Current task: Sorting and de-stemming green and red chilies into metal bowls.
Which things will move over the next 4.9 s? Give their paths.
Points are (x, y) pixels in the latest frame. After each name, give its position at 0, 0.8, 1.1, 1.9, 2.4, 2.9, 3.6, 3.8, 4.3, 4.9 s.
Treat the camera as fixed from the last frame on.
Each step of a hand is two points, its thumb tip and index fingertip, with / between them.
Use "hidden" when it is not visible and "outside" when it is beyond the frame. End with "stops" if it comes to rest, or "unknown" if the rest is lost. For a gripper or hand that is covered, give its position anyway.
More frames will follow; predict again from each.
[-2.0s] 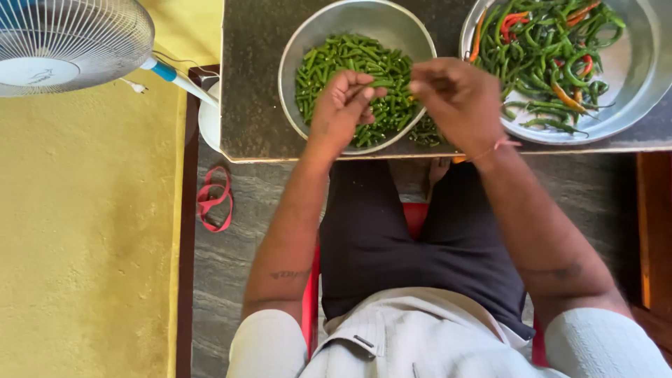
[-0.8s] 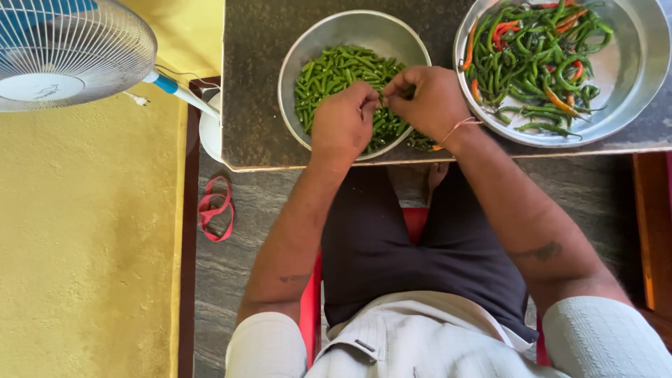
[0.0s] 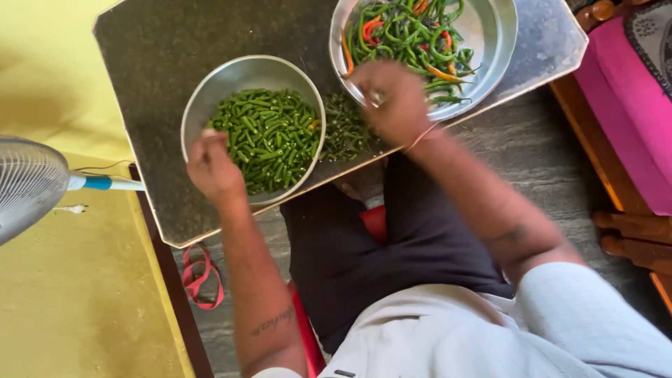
pile of green and red chilies: (412, 40) (433, 51) (429, 42) (427, 79) (437, 73) (433, 63) (428, 46) stops
curved green chili: hidden hidden hidden hidden hidden hidden (384, 33) (393, 35) (392, 62) (376, 92)
green chili: hidden hidden hidden hidden hidden hidden (491, 42) (475, 45) (465, 55) (403, 98)
left hand: (200, 139)/(211, 141) (400, 137)/(402, 124) (401, 138)/(402, 122) (395, 136)/(398, 120) (395, 137)/(399, 120) (397, 130)/(402, 113) (386, 70)/(387, 71) (390, 48)/(388, 34) (390, 64)/(400, 54) (395, 89)/(389, 83)
right hand: (365, 93)/(362, 94) (440, 53)/(443, 38) (431, 47)/(435, 30) (390, 39)/(384, 36) (377, 61)/(369, 59) unknown

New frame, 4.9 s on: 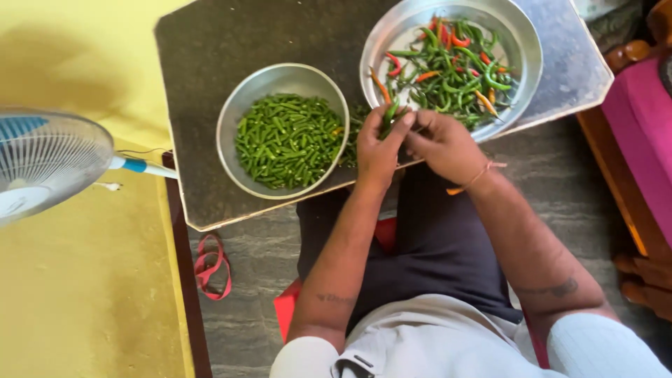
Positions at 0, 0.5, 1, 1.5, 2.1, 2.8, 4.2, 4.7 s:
curved green chili: (390, 116) (279, 155) (294, 181) (307, 185) (256, 168) (255, 152) (267, 141) (262, 133)
green chili: (414, 124) (344, 144) (315, 165) (325, 187) (279, 161) (280, 139) (299, 122) hidden
left hand: (407, 115)/(403, 108) (295, 154)/(294, 146) (317, 174)/(311, 161) (325, 194)/(326, 191) (273, 166)/(279, 151) (272, 145)/(269, 133) (270, 144)/(268, 141) (275, 131)/(275, 117)
right hand: (406, 130)/(401, 130) (359, 152)/(361, 144) (326, 165)/(322, 158) (333, 189)/(327, 185) (371, 145)/(368, 123) (307, 142)/(302, 129) (294, 135)/(292, 126) (301, 115)/(286, 120)

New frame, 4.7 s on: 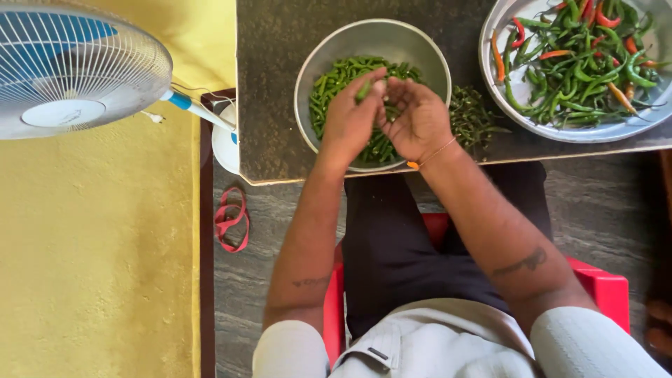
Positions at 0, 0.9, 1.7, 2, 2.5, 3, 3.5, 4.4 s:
curved green chili: (363, 90) (361, 117) (411, 126) (423, 127) (367, 124) (381, 117) (361, 105) (361, 109)
left hand: (383, 91)/(384, 76) (385, 107)/(386, 92) (427, 123)/(425, 111) (438, 117)/(439, 109) (383, 119)/(380, 92) (384, 119)/(379, 108) (381, 101)/(381, 91) (376, 106)/(379, 103)
right hand: (409, 80)/(392, 83) (404, 131)/(406, 121) (436, 115)/(438, 107) (446, 111)/(451, 107) (458, 103)/(461, 82) (396, 112)/(393, 106) (409, 90)/(405, 86) (389, 108)/(386, 102)

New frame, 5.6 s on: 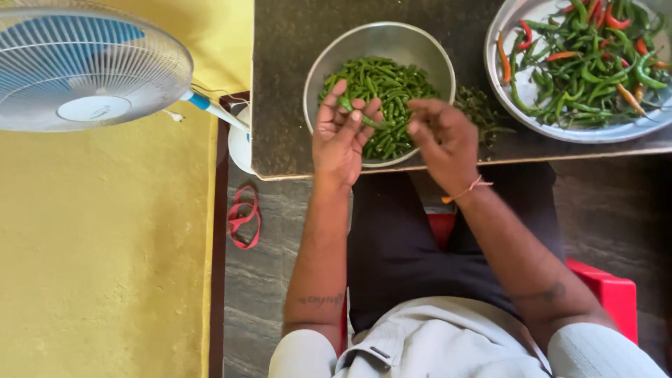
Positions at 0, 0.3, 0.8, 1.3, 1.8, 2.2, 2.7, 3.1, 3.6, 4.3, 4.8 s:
long green chili: (359, 114) (392, 125) (432, 145) (439, 144) (398, 138) (400, 141) (397, 134) (396, 129) (394, 125) (388, 129) hidden
left hand: (359, 112)/(346, 83) (383, 120)/(368, 111) (428, 150)/(429, 137) (443, 151)/(438, 142) (397, 143)/(402, 126) (400, 146)/(401, 133) (398, 133)/(398, 122) (395, 128)/(393, 118) (393, 138)/(390, 111) (386, 134)/(387, 126) (339, 113)/(356, 97)
right hand: (415, 118)/(417, 98) (412, 134)/(421, 116) (450, 146)/(447, 134) (452, 141)/(451, 134) (488, 108)/(496, 103) (436, 140)/(444, 111) (408, 138)/(412, 132) (404, 134)/(406, 129) (420, 116)/(411, 115) (396, 129)/(398, 124) (412, 100)/(394, 98)

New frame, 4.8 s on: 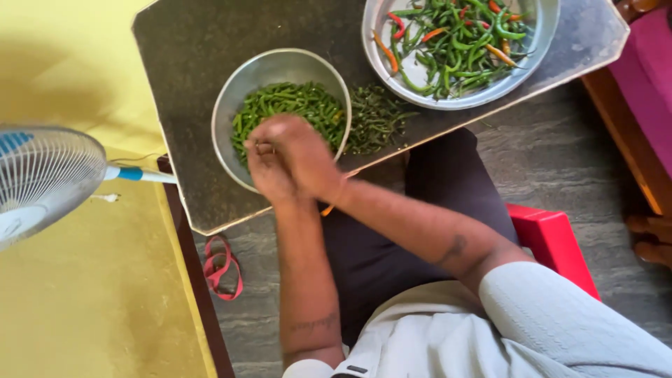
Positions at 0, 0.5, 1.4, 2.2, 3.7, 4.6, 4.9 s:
green chili: hidden hidden (354, 106) (325, 140) (309, 133) (300, 125) (294, 121)
left hand: (249, 141)/(262, 121) (261, 122)/(272, 131) (337, 127)/(334, 110) (321, 145)/(323, 135) (308, 138)/(305, 134) (299, 129)/(299, 119) (291, 127)/(290, 121)
right hand: (299, 113)/(283, 116) (422, 76)/(416, 62) (370, 122)/(374, 116) (335, 137)/(333, 130) (316, 129)/(314, 125) (305, 120)/(301, 113) (306, 118)/(304, 111)

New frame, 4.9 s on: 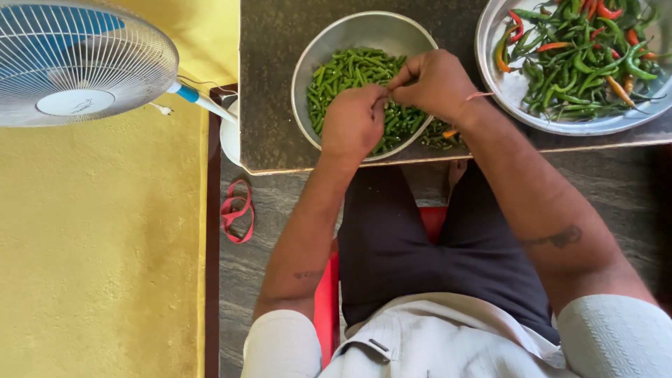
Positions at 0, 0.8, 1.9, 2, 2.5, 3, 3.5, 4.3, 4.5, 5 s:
pile of green and red chilies: (578, 58) (578, 58) (579, 60) (570, 64) (575, 67) (669, 45) stops
light green chili: hidden hidden hidden hidden hidden (662, 71) (633, 80) (614, 71) (553, 62) (496, 77)
green chili: hidden hidden hidden hidden hidden hidden (530, 78) (541, 87) (524, 96) (493, 113)
left hand: (383, 98)/(384, 91) (290, 88)/(316, 88) (510, 143)/(513, 138) (504, 145)/(510, 138) (493, 145)/(498, 139) (523, 121)/(528, 105) (534, 87)/(530, 78) (555, 86)/(560, 52) (552, 76)/(565, 63) (493, 85)/(501, 86)
right hand: (398, 94)/(397, 86) (408, 97)/(392, 67) (529, 131)/(558, 82) (527, 127)/(535, 95) (540, 103)/(539, 83) (646, 81)/(651, 65) (637, 93)/(638, 67) (614, 87)/(635, 83) (559, 103)/(561, 90) (580, 113)/(579, 102)

